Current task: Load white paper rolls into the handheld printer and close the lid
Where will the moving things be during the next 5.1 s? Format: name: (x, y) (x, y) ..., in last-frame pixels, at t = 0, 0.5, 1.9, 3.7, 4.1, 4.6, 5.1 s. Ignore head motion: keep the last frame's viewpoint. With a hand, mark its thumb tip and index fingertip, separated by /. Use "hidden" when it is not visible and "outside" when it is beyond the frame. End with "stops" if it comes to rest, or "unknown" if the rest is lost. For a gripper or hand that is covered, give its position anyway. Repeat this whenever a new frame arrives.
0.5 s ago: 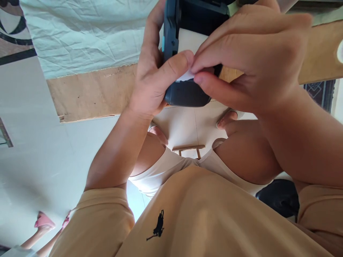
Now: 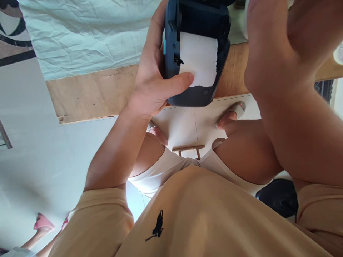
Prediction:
dark handheld label printer: (196, 51) (194, 52) (191, 58) (198, 50) (197, 47) (199, 44) (190, 51)
white paper roll: (198, 57) (198, 82) (193, 81) (193, 79) (194, 80) (199, 75) (185, 72)
left hand: (192, 82)/(200, 1) (190, 70)/(199, 11) (191, 41)/(201, 35) (192, 38)/(194, 32) (190, 40)/(193, 23) (157, 6)/outside (149, 20)/(202, 17)
right hand: outside (245, 11)/outside unknown

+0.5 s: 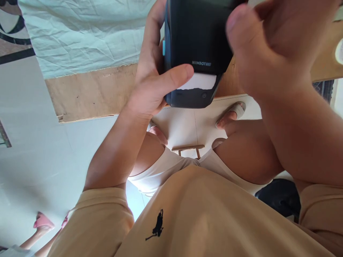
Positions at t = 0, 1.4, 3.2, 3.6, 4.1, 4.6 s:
dark handheld label printer: (196, 50) (193, 56) (200, 48) (199, 45) (201, 41) (192, 49)
white paper roll: (199, 81) (194, 80) (195, 77) (195, 78) (200, 74) (187, 70)
left hand: (192, 67)/(201, 8) (193, 39)/(203, 33) (194, 35)/(196, 29) (192, 37)/(195, 20) (158, 2)/outside (150, 16)/(204, 14)

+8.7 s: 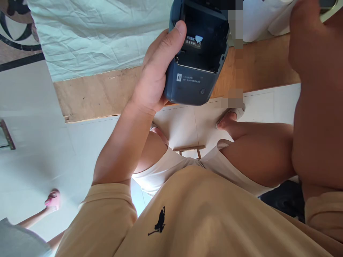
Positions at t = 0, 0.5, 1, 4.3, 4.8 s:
white paper roll: hidden hidden (247, 42) (200, 58) (200, 79)

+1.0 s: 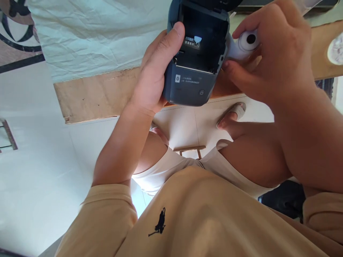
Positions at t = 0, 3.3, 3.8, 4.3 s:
white paper roll: (247, 42) (199, 60) (198, 80) (193, 80)
left hand: (180, 23)/(188, 48) (191, 73)/(191, 2) (187, 64)/outside (187, 45)/(191, 32)
right hand: (232, 66)/(237, 36) (249, 50)/outside (220, 48)/(217, 11) (207, 60)/(212, 6)

